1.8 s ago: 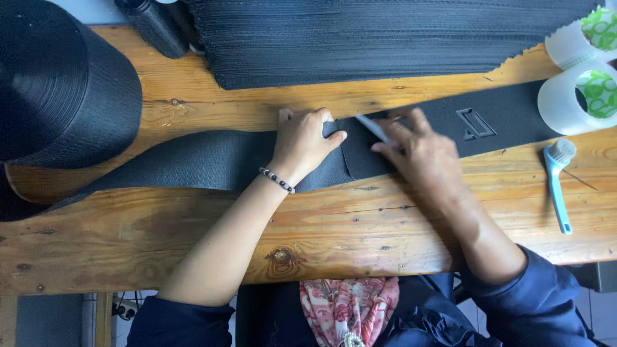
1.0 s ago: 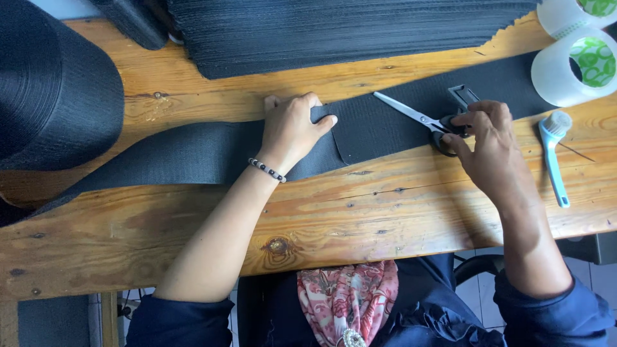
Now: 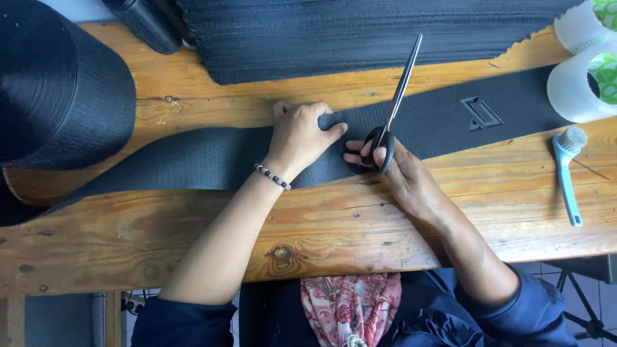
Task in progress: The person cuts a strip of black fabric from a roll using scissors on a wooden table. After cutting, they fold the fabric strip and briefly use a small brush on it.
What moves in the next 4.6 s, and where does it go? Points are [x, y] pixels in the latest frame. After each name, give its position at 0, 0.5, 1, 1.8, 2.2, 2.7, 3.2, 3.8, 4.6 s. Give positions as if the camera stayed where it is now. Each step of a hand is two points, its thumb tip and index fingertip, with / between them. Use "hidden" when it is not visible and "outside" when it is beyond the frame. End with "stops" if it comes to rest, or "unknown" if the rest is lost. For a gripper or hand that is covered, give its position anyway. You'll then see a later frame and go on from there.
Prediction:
black-handled scissors: [388, 125] [387, 127] [387, 127] [391, 126] [401, 148] [395, 225] [381, 213] [369, 200] [367, 199]
left hand: [347, 123]/[330, 121] [339, 116]/[333, 121] [343, 122]/[333, 125] [346, 122]/[331, 126] [344, 121]/[328, 128] [344, 120]/[327, 131] [348, 122]/[333, 111] [352, 121]/[322, 130] [349, 120]/[317, 128]
right hand: [374, 147]/[358, 155] [373, 147]/[357, 157] [371, 148]/[357, 158] [375, 148]/[357, 159] [388, 183]/[379, 186] [423, 235]/[404, 273] [407, 229]/[390, 258] [390, 215]/[371, 241] [386, 215]/[370, 239]

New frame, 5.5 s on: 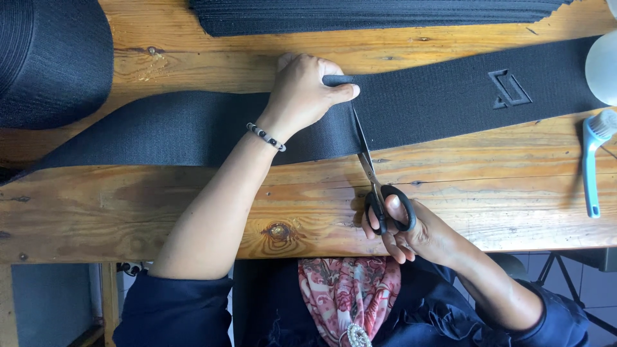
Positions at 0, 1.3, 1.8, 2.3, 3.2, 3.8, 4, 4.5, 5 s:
left hand: [360, 89]/[332, 96] [360, 89]/[342, 80] [358, 88]/[322, 96] [359, 87]/[340, 86] [359, 88]/[336, 94] [360, 89]/[343, 87] [360, 88]/[345, 80] [360, 90]/[345, 82] [356, 87]/[342, 96]
right hand: [392, 200]/[374, 224] [391, 200]/[371, 225] [391, 199]/[370, 223] [388, 195]/[372, 224] [389, 198]/[373, 226] [390, 196]/[373, 224] [391, 197]/[373, 223] [390, 199]/[372, 224] [379, 187]/[365, 225]

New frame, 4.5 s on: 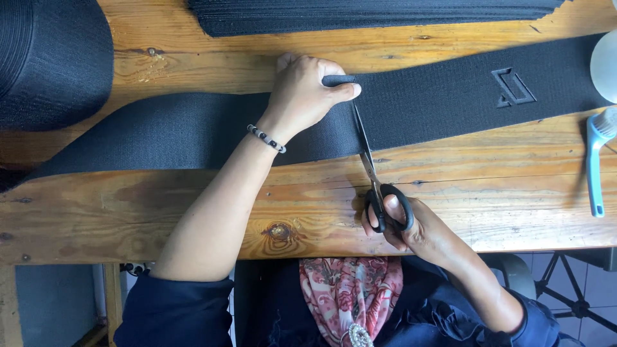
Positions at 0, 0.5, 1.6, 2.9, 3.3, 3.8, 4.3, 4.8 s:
left hand: [361, 89]/[345, 81] [357, 87]/[343, 95] [358, 80]/[338, 97] [356, 82]/[339, 92] [357, 83]/[338, 98] [359, 81]/[340, 96] [357, 81]/[339, 93] [357, 77]/[341, 87]
right hand: [391, 199]/[373, 224] [381, 187]/[367, 225] [381, 182]/[366, 219] [379, 176]/[366, 218] [382, 179]/[365, 219] [382, 179]/[365, 218] [381, 181]/[368, 220] [378, 175]/[363, 215]

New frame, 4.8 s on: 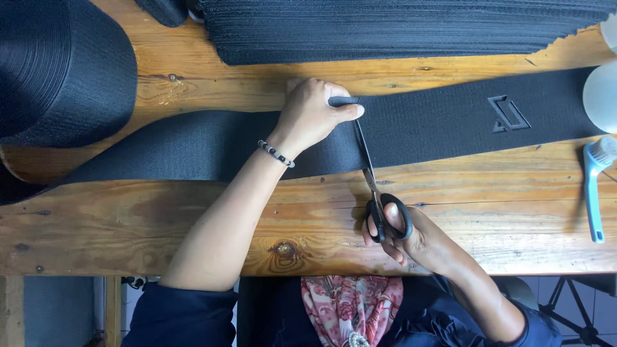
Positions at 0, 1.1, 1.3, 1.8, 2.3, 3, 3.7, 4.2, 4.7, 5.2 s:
left hand: [363, 106]/[347, 114] [363, 103]/[348, 116] [362, 104]/[347, 116] [363, 104]/[347, 117] [364, 107]/[349, 117] [362, 107]/[348, 118] [365, 108]/[352, 116] [366, 106]/[352, 114] [368, 103]/[354, 112] [369, 102]/[359, 103]

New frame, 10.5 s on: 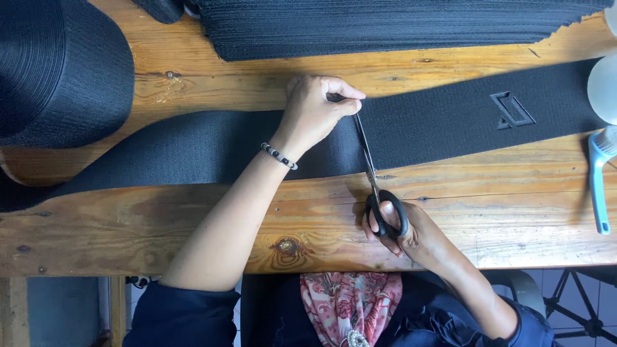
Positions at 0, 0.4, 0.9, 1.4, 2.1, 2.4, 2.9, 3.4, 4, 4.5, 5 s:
black-handled scissors: [374, 183] [374, 183] [375, 181] [375, 180] [372, 174] stops
right hand: [378, 196]/[369, 230] [379, 197]/[370, 230] [380, 196]/[371, 228] [382, 194]/[370, 229] [381, 185]/[367, 221] [383, 185]/[370, 219] [379, 187]/[370, 221] [378, 187]/[369, 222] [375, 187]/[367, 221] [382, 187]/[372, 221] [380, 184]/[369, 218]

